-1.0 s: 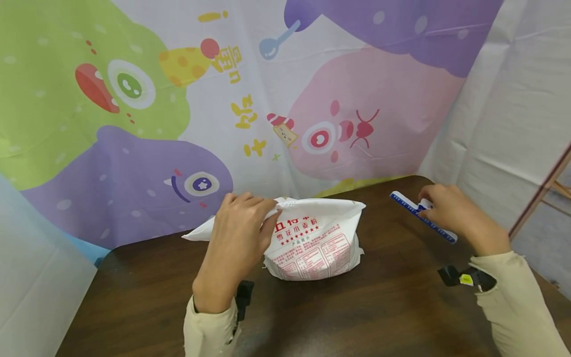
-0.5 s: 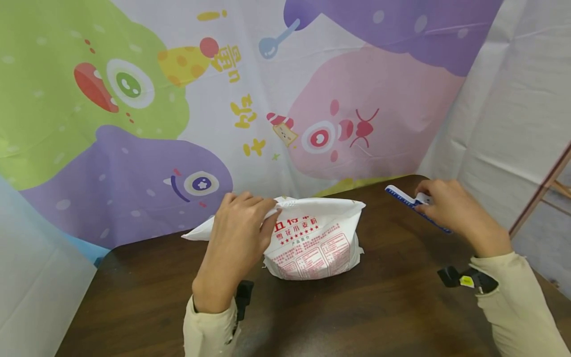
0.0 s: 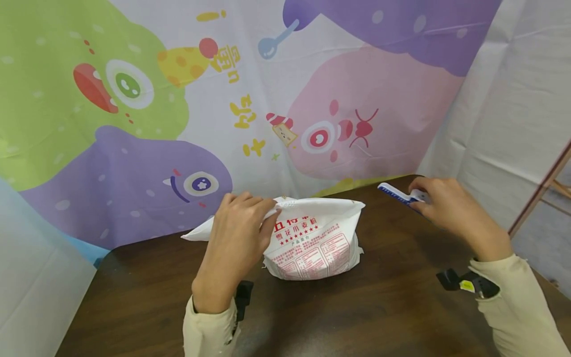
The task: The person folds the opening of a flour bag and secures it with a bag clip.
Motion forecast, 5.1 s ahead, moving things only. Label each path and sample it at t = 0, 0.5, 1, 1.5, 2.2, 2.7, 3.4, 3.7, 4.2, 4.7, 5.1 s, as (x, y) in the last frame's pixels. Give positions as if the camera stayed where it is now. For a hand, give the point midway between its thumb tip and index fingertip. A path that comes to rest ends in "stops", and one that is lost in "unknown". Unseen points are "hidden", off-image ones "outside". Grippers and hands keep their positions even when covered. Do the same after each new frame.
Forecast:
blue and white bag clip: (408, 199) (400, 192) (391, 187) (386, 186) (372, 188) (358, 187) (301, 192) (306, 192) (313, 195) (315, 198) (314, 201)
right hand: (400, 197) (397, 191) (386, 186) (386, 184) (377, 189) (369, 190) (311, 194) (315, 194) (322, 196) (325, 198) (326, 202)

